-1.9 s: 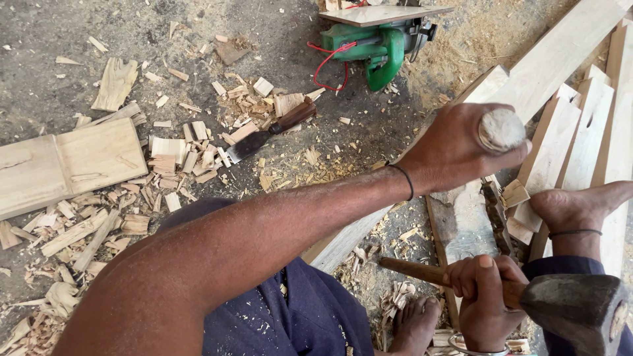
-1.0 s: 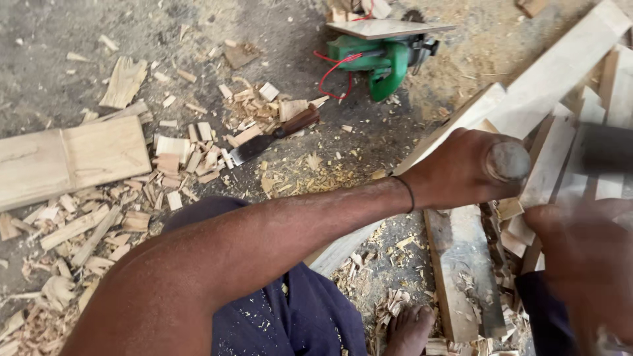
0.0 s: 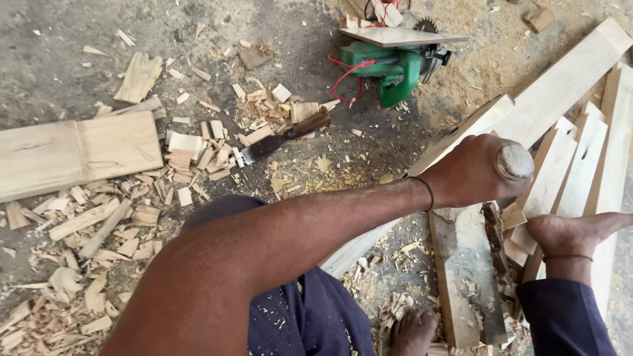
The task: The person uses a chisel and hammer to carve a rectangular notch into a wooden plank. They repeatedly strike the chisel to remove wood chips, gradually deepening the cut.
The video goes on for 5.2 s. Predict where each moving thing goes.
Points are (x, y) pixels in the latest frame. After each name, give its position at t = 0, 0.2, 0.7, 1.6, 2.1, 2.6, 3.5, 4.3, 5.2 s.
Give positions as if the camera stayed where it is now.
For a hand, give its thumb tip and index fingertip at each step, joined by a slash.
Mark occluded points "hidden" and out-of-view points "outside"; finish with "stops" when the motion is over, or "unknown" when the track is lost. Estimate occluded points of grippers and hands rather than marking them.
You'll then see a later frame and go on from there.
chisel with round worn wooden handle: (513, 163) (517, 163) (509, 166) (494, 169) (484, 171) (506, 133) (500, 153) (512, 165) (509, 157)
iron adze hammer with wooden handle: hidden hidden hidden (538, 198) (521, 321) (522, 323) (517, 317) (517, 309) (518, 307)
left hand: (529, 184)/(519, 175) (527, 185)/(518, 175) (521, 186)/(506, 182) (512, 188)/(504, 182) (501, 192)/(483, 190) (518, 146)/(496, 155) (522, 172)/(512, 165) (533, 187)/(522, 176) (529, 184)/(520, 170)
right hand: outside/(576, 161) outside/(567, 175) outside/(574, 167) (550, 224)/(537, 235) (486, 285)/(482, 307) (496, 288)/(492, 314) (484, 281)/(478, 304) (487, 275)/(480, 298) (488, 274)/(481, 296)

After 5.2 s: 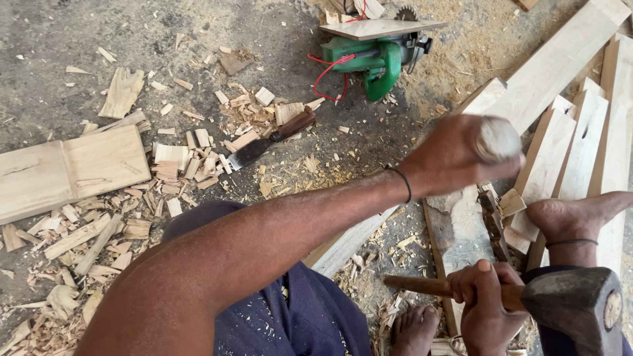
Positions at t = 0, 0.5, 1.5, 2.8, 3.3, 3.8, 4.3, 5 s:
chisel with round worn wooden handle: (497, 141) (510, 148) (502, 153) (469, 159) (452, 164) (451, 165) (433, 171) (480, 116)
iron adze hammer with wooden handle: (516, 297) (517, 293) (576, 192) (528, 184) outside outside (481, 216) (503, 307)
left hand: (518, 168)/(509, 154) (526, 171)/(518, 158) (528, 178)/(524, 160) (516, 180)/(502, 155) (480, 180)/(473, 172) (478, 180)/(472, 174) (469, 198)/(464, 184) (478, 130)/(464, 137)
right hand: (484, 264)/(478, 287) (487, 260)/(480, 280) (562, 237)/(565, 224) (534, 193)/(522, 197) (620, 158)/(575, 166) outside/(626, 191) (465, 228)/(472, 252) (472, 270)/(468, 296)

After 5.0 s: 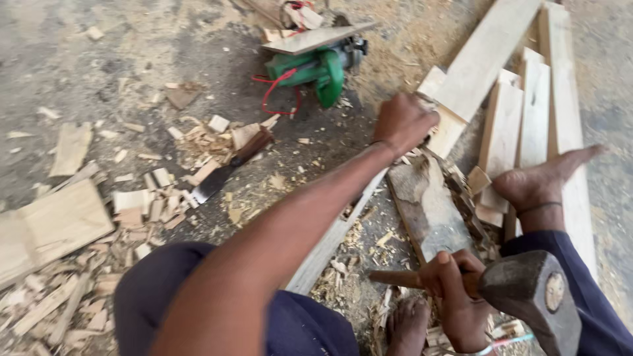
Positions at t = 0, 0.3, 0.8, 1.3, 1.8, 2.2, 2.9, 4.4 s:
chisel with round worn wooden handle: (426, 103) (430, 109) (415, 126) (423, 124) (443, 160) (437, 157) (431, 143) (388, 162)
iron adze hammer with wooden handle: (477, 284) (463, 272) (482, 288) (470, 278) (473, 278) (473, 274) (569, 246) (459, 169)
left hand: (428, 116)/(417, 126) (437, 118)/(425, 131) (445, 134)/(435, 131) (448, 133)/(438, 135) (465, 167)/(453, 158) (461, 164)/(447, 160) (455, 155)/(444, 151) (416, 177)/(409, 170)
right hand: (443, 254)/(444, 280) (434, 247)/(435, 271) (451, 254)/(449, 277) (444, 247)/(443, 269) (447, 246)/(445, 268) (449, 246)/(444, 262) (542, 183)/(538, 193) (447, 180)/(453, 201)

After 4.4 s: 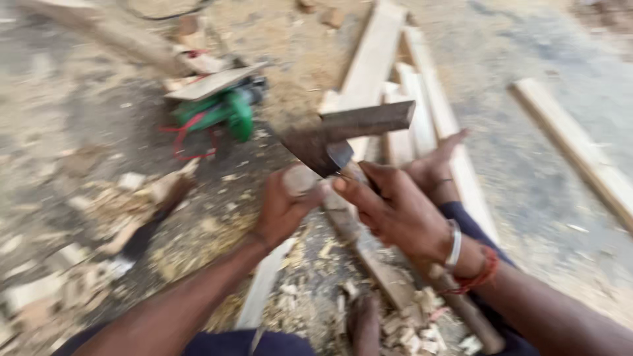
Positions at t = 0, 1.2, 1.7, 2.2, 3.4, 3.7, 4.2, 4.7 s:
chisel with round worn wooden handle: (300, 181) hidden hidden hidden (294, 141) (319, 147) (340, 162) (333, 152)
iron adze hammer with wooden handle: (351, 173) hidden hidden hidden (395, 259) (390, 254) (393, 254) (413, 249)
left hand: (325, 188)/(319, 183) (432, 173)/(421, 160) unknown
right hand: (343, 184)/(356, 200) (497, 138)/(457, 139) unknown

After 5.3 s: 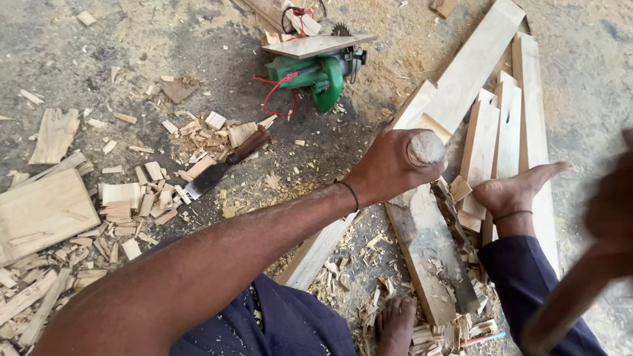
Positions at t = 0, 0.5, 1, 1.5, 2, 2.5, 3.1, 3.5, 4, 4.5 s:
chisel with round worn wooden handle: (424, 149) (400, 158) (371, 172) (352, 166) (328, 162) (315, 214) (374, 144) (350, 155) (384, 139) (409, 134)
iron adze hammer with wooden handle: (584, 282) (461, 180) (434, 181) outside (616, 111) (444, 222) (403, 297) (402, 294) (462, 285) (468, 281)
left hand: (442, 168)/(435, 154) (429, 175)/(422, 167) (398, 181)/(396, 157) (378, 178)/(368, 180) (355, 176)/(350, 163) (350, 225)/(342, 214) (400, 143)/(396, 151) (375, 169)/(354, 180) (417, 152)/(403, 164) (435, 145)/(424, 146)
right hand: (546, 139)/(520, 166) (459, 189)/(461, 219) (430, 192)/(441, 195) outside outside/(529, 145) (432, 217)/(414, 221) (589, 175)/(515, 152) (591, 179)/(522, 162) (437, 242)/(436, 248) (432, 252)/(431, 272)

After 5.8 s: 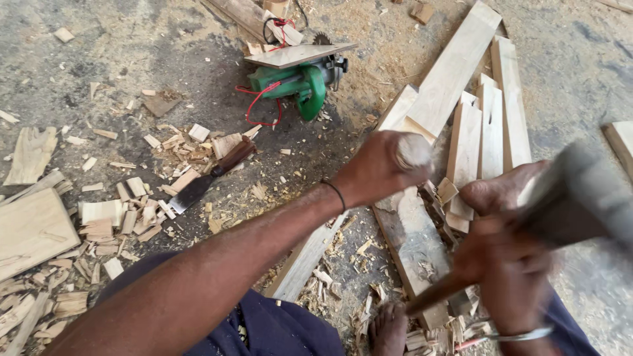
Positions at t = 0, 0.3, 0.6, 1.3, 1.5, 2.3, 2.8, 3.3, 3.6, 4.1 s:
chisel with round worn wooden handle: (411, 152) (404, 154) (387, 156) (374, 156) (387, 157) (394, 162) (405, 158) (350, 222) (408, 127) hidden
iron adze hammer with wooden handle: (519, 237) (504, 169) outside outside outside (444, 177) (545, 178) (460, 271) (436, 283) (390, 254)
left hand: (432, 170)/(426, 162) (430, 174)/(426, 156) (415, 174)/(402, 175) (403, 171)/(387, 179) (415, 171)/(404, 168) (424, 179)/(419, 153) (416, 176)/(408, 171) (383, 225)/(369, 222) (414, 141)/(406, 154) (414, 167)/(403, 176)
right hand: (489, 220)/(474, 246) (485, 168)/(485, 173) outside/(586, 178) outside/(596, 132) outside (483, 208)/(449, 177) (525, 160)/(480, 150) (425, 259)/(432, 265) (518, 172)/(499, 178) (603, 179)/(530, 160)

